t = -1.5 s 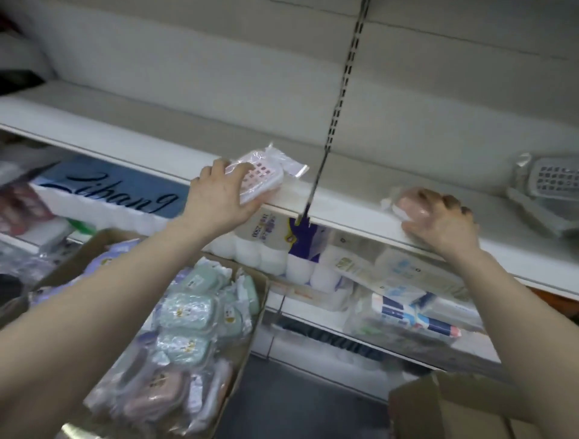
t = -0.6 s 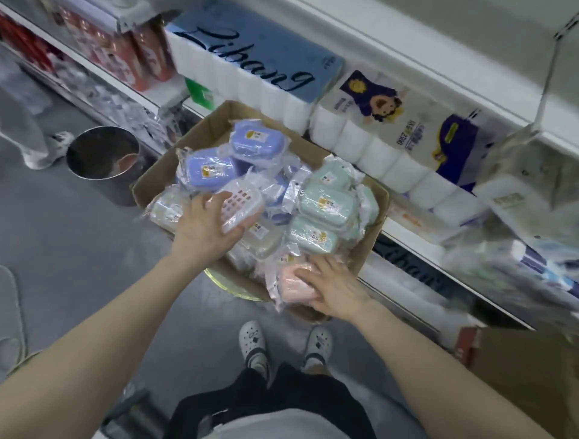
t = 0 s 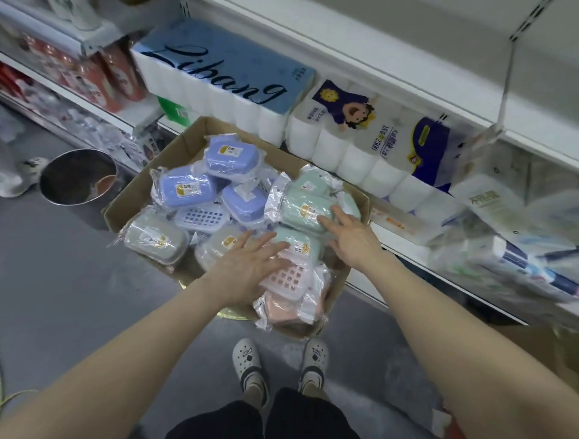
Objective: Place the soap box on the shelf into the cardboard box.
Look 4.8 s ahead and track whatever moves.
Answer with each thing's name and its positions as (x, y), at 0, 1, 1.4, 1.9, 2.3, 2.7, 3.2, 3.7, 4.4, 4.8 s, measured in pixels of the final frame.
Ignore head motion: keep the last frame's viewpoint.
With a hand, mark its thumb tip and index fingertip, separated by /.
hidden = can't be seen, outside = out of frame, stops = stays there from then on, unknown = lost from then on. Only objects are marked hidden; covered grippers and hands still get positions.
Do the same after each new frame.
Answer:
pink soap box with white grid base: (289, 276) (290, 259) stops
wrapped grey soap box: outside outside outside outside outside outside outside outside (242, 133) (236, 216)
wrapped grey soap box: hidden outside outside outside outside outside outside outside (351, 150) (296, 175)
left hand: (266, 287)/(292, 260) (429, 155)/(420, 137) outside outside outside outside outside outside (251, 163)/(223, 116) (227, 241)/(227, 200)
right hand: (329, 237)/(321, 213) (509, 173)/(511, 143) outside outside outside outside outside outside (337, 181)/(363, 132) (287, 197)/(305, 162)

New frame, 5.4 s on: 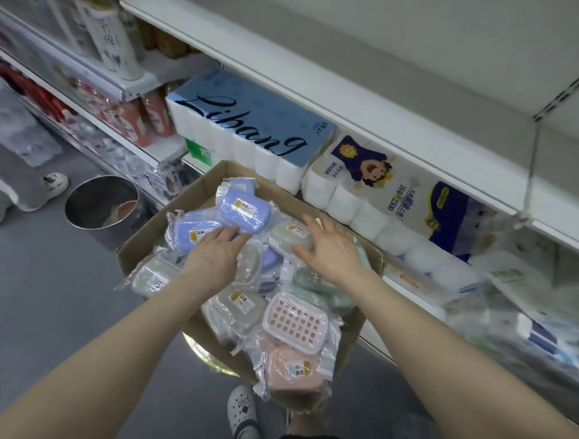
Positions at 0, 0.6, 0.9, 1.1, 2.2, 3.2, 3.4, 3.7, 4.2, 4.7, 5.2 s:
wrapped grey soap box: (245, 262) hidden hidden hidden hidden (226, 263) stops
wrapped grey soap box: outside outside outside outside outside outside (481, 247) (234, 261) (173, 243) (190, 220) (174, 220)
wrapped pink soap box: outside outside outside outside outside outside (564, 263) (344, 280) (264, 261) (266, 244) (268, 255)
left hand: (233, 256)/(248, 226) (417, 227)/(450, 196) outside outside outside outside (460, 284)/(464, 204) (239, 287)/(217, 233) (182, 262)/(156, 228) (185, 242)/(190, 203) (223, 279)/(240, 231)
right hand: (294, 242)/(308, 212) (545, 264)/(562, 233) outside outside outside outside (541, 298)/outside (329, 306)/(364, 266) (257, 278)/(279, 245) (257, 264)/(281, 240) (297, 240)/(323, 218)

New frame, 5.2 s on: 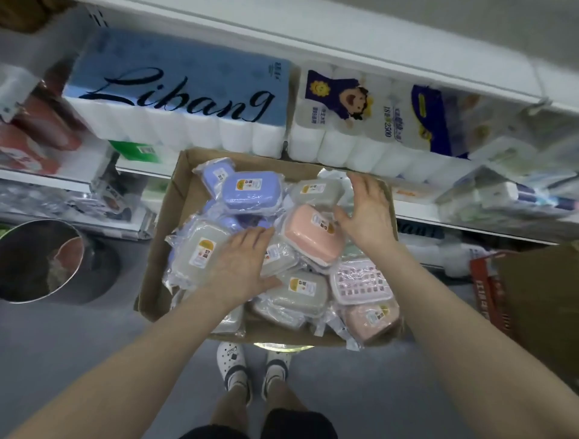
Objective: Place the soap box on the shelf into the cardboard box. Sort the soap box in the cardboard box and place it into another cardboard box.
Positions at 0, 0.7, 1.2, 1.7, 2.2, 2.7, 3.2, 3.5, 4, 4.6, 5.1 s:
wrapped grey soap box: (316, 193) (363, 176) (368, 204) (486, 259) outside outside outside outside outside outside outside
wrapped pink soap box: (314, 234) (322, 237) (315, 223) (395, 233) outside outside outside outside outside outside (559, 287)
left hand: (282, 278)/(271, 223) (313, 253)/(314, 213) (304, 250)/(303, 196) (377, 263)/(382, 198) outside outside outside outside outside outside outside
right hand: (336, 206)/(352, 173) (358, 193)/(385, 169) (353, 224)/(389, 198) (455, 277)/(527, 252) outside outside outside outside outside outside (572, 302)/(559, 274)

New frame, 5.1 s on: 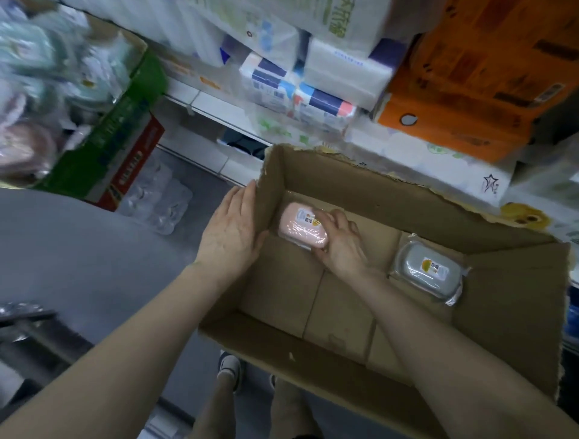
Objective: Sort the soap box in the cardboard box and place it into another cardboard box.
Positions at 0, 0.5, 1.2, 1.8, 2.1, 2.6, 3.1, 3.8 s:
left hand: (264, 230)/(248, 182) (267, 231)/(251, 178) (68, 204)/(64, 170) outside outside outside outside outside
right hand: (317, 253)/(317, 213) (315, 243)/(318, 206) (173, 167)/(169, 122) outside outside outside outside outside

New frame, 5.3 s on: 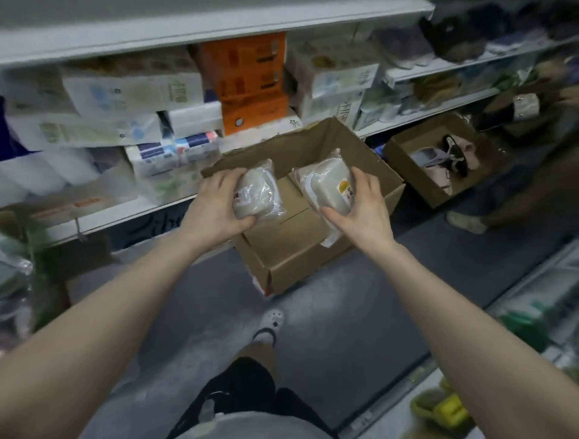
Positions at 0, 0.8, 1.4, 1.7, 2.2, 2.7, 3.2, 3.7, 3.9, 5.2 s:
wrapped grey soap box: (256, 192) (292, 181) (294, 193) (304, 184) (329, 196) (331, 196) (336, 195) (336, 195) (336, 195) hidden
wrapped grey soap box: (329, 185) (322, 163) (307, 166) (319, 158) (319, 158) (319, 158) (316, 157) (330, 152) (330, 152) hidden
left hand: (256, 218)/(244, 170) (299, 192)/(278, 168) (304, 201)/(275, 184) (313, 192)/(287, 168) (284, 165)/(268, 131) (285, 168)/(269, 134) (285, 168)/(269, 134) (285, 159)/(270, 140) (271, 173)/(254, 159) outside
right hand: (321, 208)/(353, 169) (332, 177)/(327, 151) (317, 175)/(296, 155) (318, 193)/(292, 167) (348, 191)/(323, 184) (344, 197)/(326, 185) (327, 174)/(303, 157) (320, 159)/(302, 146) (298, 148)/(281, 133) outside

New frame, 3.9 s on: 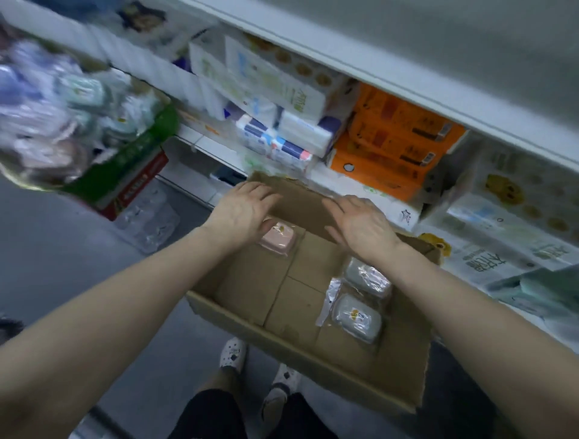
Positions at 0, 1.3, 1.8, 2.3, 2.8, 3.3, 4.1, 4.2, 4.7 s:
wrapped grey soap box: hidden (17, 143) (17, 143) (10, 137) (20, 82) (35, 87) (36, 88) (36, 89) (16, 73)
left hand: (271, 223)/(274, 198) outside outside outside outside outside outside outside outside
right hand: (333, 232)/(334, 204) outside outside outside/(2, 116) outside/(16, 55) (10, 98)/(23, 69) (15, 94)/(26, 68) (16, 94)/(26, 68) outside/(8, 49)

